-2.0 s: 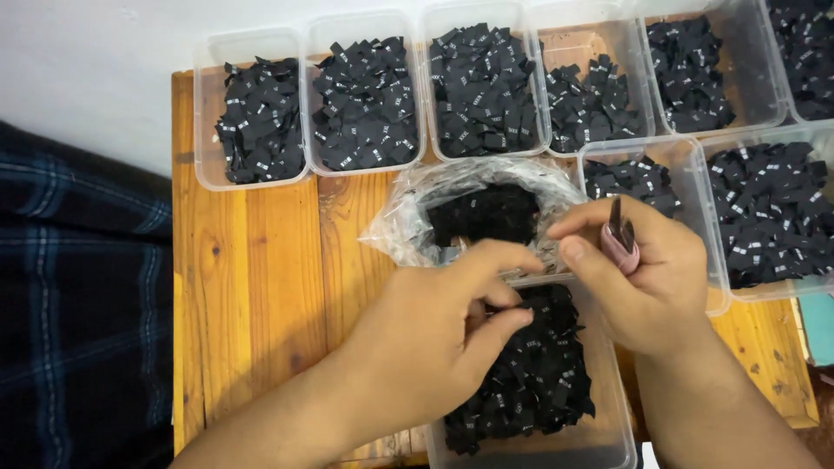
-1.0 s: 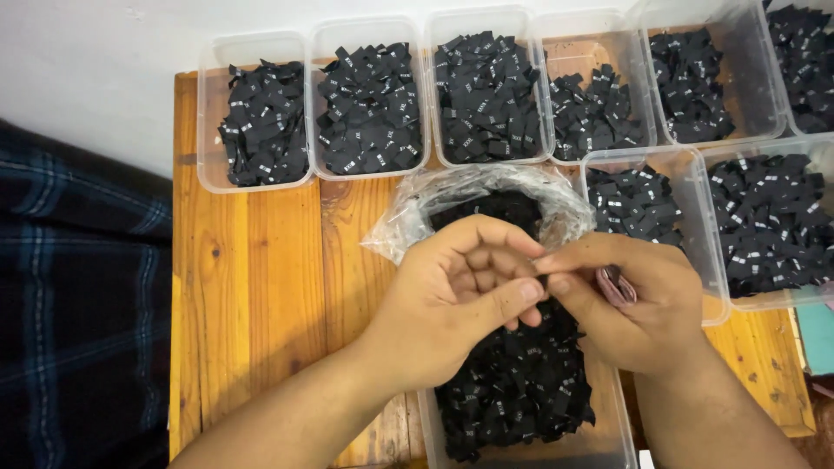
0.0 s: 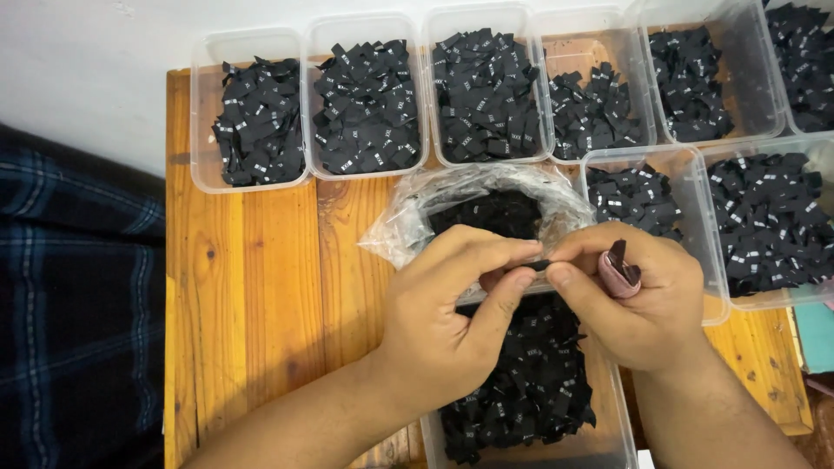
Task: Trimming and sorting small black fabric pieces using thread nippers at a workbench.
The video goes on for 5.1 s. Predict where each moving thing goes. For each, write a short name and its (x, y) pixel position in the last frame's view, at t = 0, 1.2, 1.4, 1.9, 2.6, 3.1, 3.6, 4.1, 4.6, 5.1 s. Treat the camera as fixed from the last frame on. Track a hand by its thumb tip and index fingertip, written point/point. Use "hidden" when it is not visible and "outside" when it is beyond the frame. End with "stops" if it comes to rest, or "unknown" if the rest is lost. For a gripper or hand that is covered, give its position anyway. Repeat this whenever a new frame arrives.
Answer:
pink-handled thread nippers: (619, 271) (575, 271) (568, 277) (563, 285) (555, 284) (553, 281) (552, 280) (553, 277) (555, 276) (561, 274)
small black fabric label: (537, 266) (512, 248) (511, 256) (511, 266) (513, 268) (510, 269) (511, 271) (511, 267) stops
left hand: (531, 274)/(539, 249) (500, 256)/(507, 249) (497, 259)/(503, 258) (501, 266)/(508, 271) (503, 269)/(510, 273) (506, 275)/(510, 271) (508, 275)/(511, 273) (506, 272)/(508, 271) (508, 275)/(509, 274) (504, 269)/(507, 268)
right hand: (555, 264)/(557, 260) (567, 283)/(534, 251) (555, 287)/(533, 254) (543, 301)/(529, 259) (544, 300)/(532, 264) (549, 296)/(533, 263) (548, 295)/(531, 267) (550, 293)/(533, 271) stops

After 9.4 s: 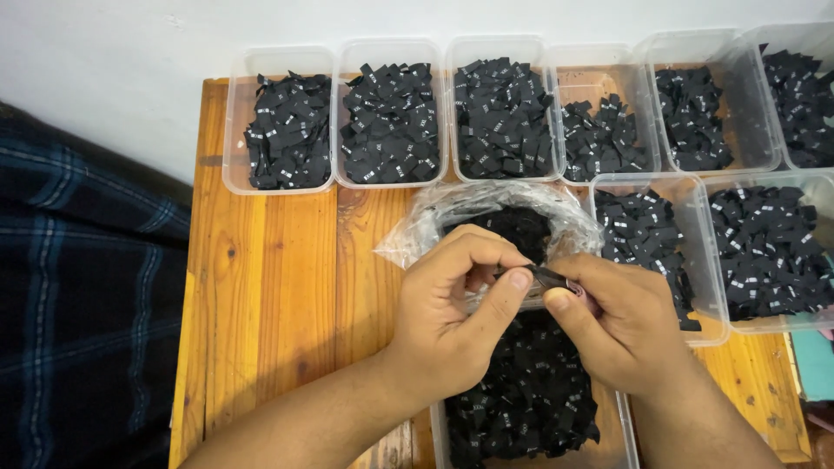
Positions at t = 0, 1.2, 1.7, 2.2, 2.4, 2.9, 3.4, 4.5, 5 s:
pink-handled thread nippers: (568, 284) (587, 298) (591, 290) (572, 295) (570, 293) (574, 290) (565, 286) (562, 280) (559, 281)
small black fabric label: (530, 267) (545, 280) (538, 265) (525, 259) (528, 265) (528, 267) (522, 261) (529, 269) (531, 271)
left hand: (521, 273)/(525, 274) (536, 281)/(540, 286) (527, 269)/(530, 271) (515, 264)/(522, 271) (520, 269)/(524, 276) (520, 272)/(524, 279) (513, 264)/(519, 271) (519, 272)/(526, 273) (523, 274)/(529, 275)
right hand: (555, 292)/(542, 286) (535, 298)/(552, 286) (548, 279)/(553, 276) (547, 308)/(539, 272) (546, 307)/(537, 273) (551, 303)/(539, 264) (554, 299)/(540, 267) (558, 292)/(536, 276) (557, 290)/(537, 278)

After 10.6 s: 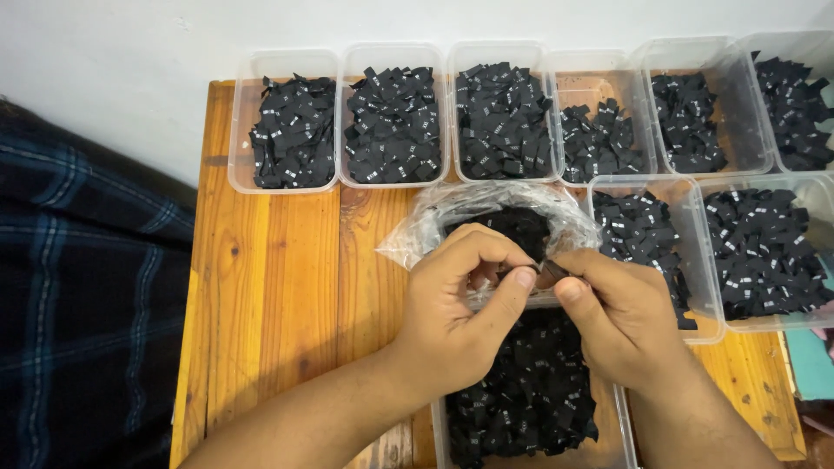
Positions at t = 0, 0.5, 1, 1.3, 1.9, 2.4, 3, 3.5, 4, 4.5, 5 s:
pink-handled thread nippers: (559, 272) (561, 279) (562, 280) (562, 280) (560, 275) (577, 281) (574, 277) (590, 285) (584, 270) (591, 279) (597, 292)
small black fabric label: (536, 267) (533, 270) (533, 271) (534, 271) (538, 271) (532, 264) (502, 244) (508, 253) (501, 257) (529, 246) (558, 281)
left hand: (526, 269)/(528, 277) (529, 272)/(533, 282) (529, 275)/(533, 283) (529, 273)/(533, 285) (530, 272)/(533, 282) (529, 267)/(537, 263) (490, 245)/(512, 228) (506, 254)/(528, 216) (501, 254)/(521, 210) (513, 261)/(531, 221) (536, 281)/(561, 265)
right hand: (568, 285)/(547, 274) (556, 289)/(540, 273) (554, 292)/(539, 276) (554, 292)/(539, 276) (562, 283)/(542, 279) (559, 288)/(555, 254) (559, 288)/(560, 239) (550, 286)/(552, 251) (563, 281)/(576, 233) (552, 274)/(557, 248) (551, 291)/(549, 273)

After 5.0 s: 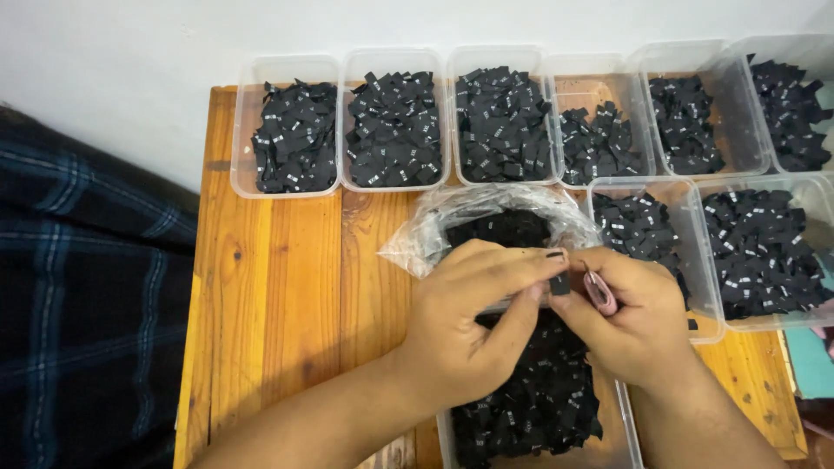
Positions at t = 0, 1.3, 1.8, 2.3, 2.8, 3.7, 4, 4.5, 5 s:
left hand: (537, 281)/(562, 265) (543, 280)/(561, 269) (540, 282)/(558, 259) (535, 283)/(544, 281) (533, 284)/(539, 286) (542, 288)/(546, 286) stops
right hand: (552, 291)/(550, 273) (556, 286)/(565, 293) (553, 287)/(564, 298) (553, 284)/(557, 287) (564, 279)/(566, 278) (562, 281)/(562, 278) stops

